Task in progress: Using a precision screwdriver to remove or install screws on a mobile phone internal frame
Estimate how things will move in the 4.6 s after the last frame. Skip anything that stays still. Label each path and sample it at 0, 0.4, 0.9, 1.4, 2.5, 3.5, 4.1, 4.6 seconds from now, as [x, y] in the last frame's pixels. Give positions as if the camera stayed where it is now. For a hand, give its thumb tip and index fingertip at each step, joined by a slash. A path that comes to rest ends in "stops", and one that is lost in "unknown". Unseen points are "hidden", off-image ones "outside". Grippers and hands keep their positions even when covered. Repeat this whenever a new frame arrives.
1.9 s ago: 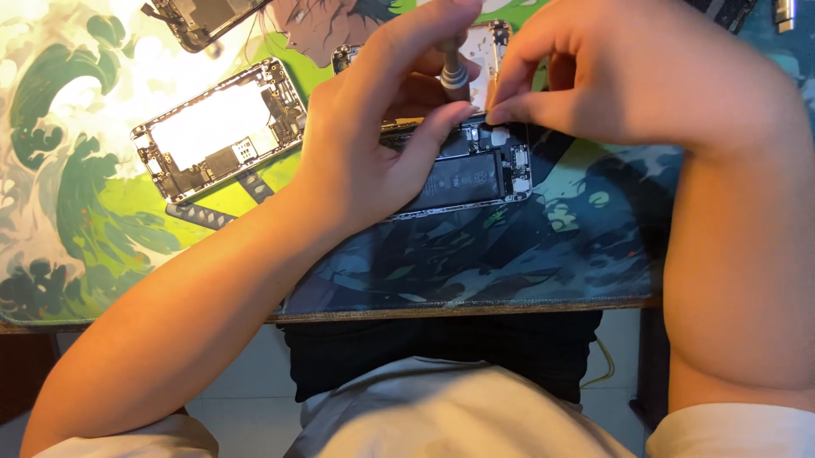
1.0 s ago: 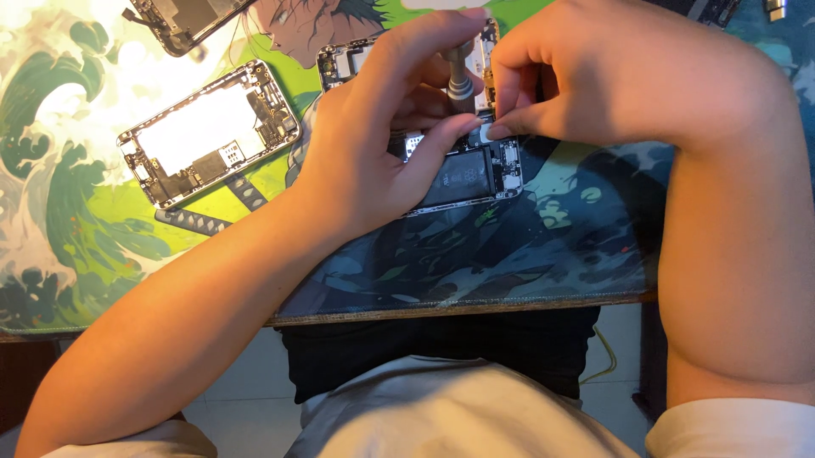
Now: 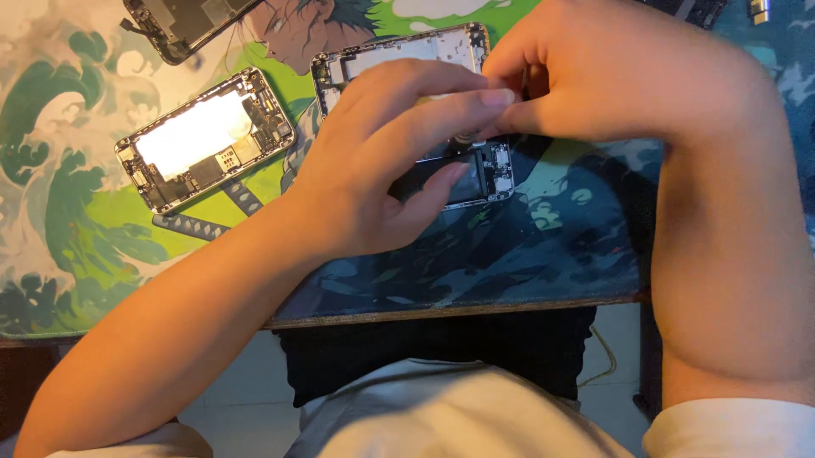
silver precision screwdriver: [463, 137] [404, 61] [370, 56] [457, 99] [469, 127] [494, 62] [502, 101] [503, 95]
left hand: [459, 149]/[493, 98] [431, 101]/[365, 5] [410, 97]/[302, 10] [463, 130]/[460, 48] [467, 132]/[504, 88] [503, 97]/[505, 13] [502, 127]/[520, 50] [502, 121]/[516, 39]
right hand: [487, 121]/[517, 135] [478, 120]/[469, 119] [481, 70]/[479, 64] [499, 122]/[508, 125] [489, 140]/[514, 128] [494, 106]/[514, 100] [518, 112]/[532, 110] [511, 121]/[528, 113]

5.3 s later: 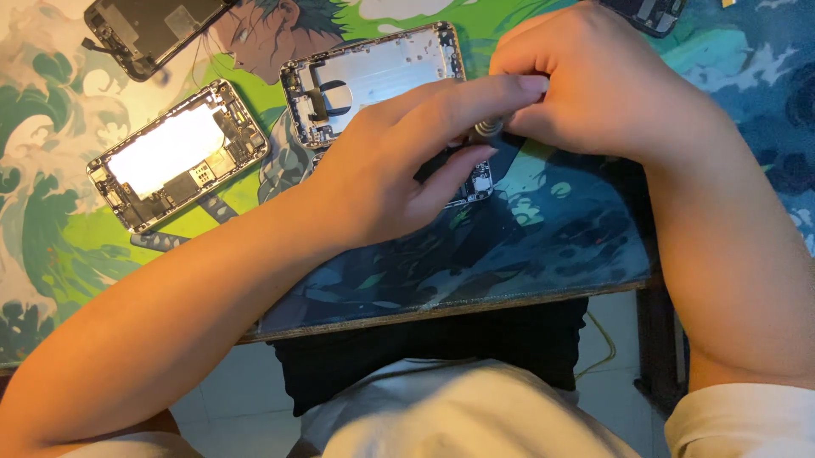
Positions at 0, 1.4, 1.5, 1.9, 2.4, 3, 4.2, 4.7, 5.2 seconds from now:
silver precision screwdriver: [488, 126] [478, 101] [478, 101] [476, 100] [476, 98] stops
left hand: [483, 141]/[522, 92] [483, 126]/[498, 53] [482, 125]/[498, 51] [480, 125]/[493, 50] [483, 124]/[492, 47] [484, 122]/[491, 41] [482, 115]/[496, 42] [484, 117]/[491, 39] [483, 117]/[490, 38]
right hand: [525, 115]/[543, 108] [493, 113]/[505, 117] [495, 112]/[507, 118] [496, 110]/[505, 119] [493, 113]/[506, 118] stops

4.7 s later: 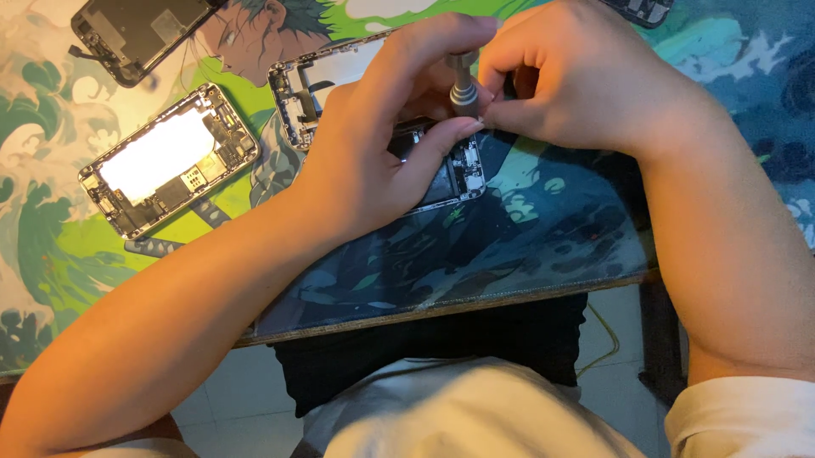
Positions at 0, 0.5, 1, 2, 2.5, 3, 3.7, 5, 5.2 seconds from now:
silver precision screwdriver: [463, 90] [461, 90] [462, 91] [462, 90] [461, 91] [469, 106] [475, 133] [462, 102] [462, 102]
left hand: [472, 115]/[474, 35] [471, 115]/[473, 33] [469, 111]/[474, 35] [469, 109]/[474, 31] [467, 114]/[469, 34] [468, 123]/[492, 60] [444, 138]/[505, 92] [466, 127]/[474, 51] [462, 127]/[474, 52]
right hand: [482, 110]/[500, 110] [479, 111]/[496, 111] [480, 112]/[500, 110] [475, 114]/[498, 110] [482, 111]/[498, 112] [491, 110]/[512, 112] [492, 102]/[528, 109] [480, 113]/[497, 111] [479, 111]/[498, 113]

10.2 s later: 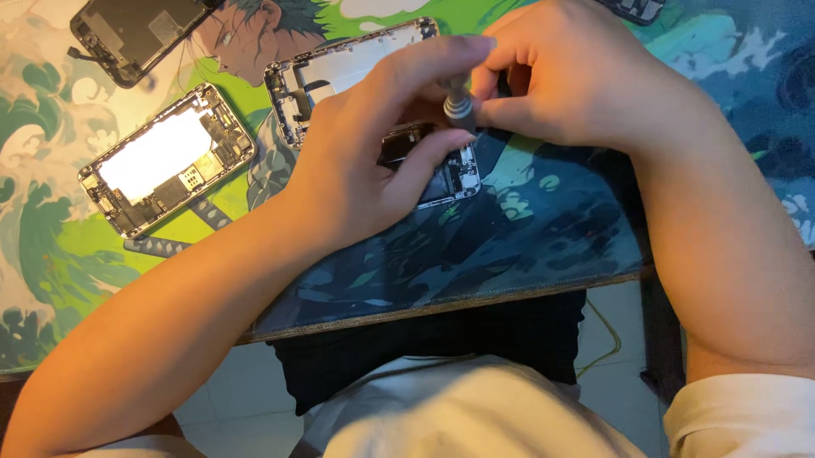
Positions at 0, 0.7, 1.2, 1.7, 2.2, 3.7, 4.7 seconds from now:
left hand: [465, 126]/[473, 55] [468, 135]/[493, 80] [464, 125]/[485, 62] [462, 124]/[478, 55] [459, 124]/[472, 51] stops
right hand: [485, 108]/[492, 105] [499, 107]/[526, 97] [483, 107]/[492, 100] [476, 110]/[489, 106] stops

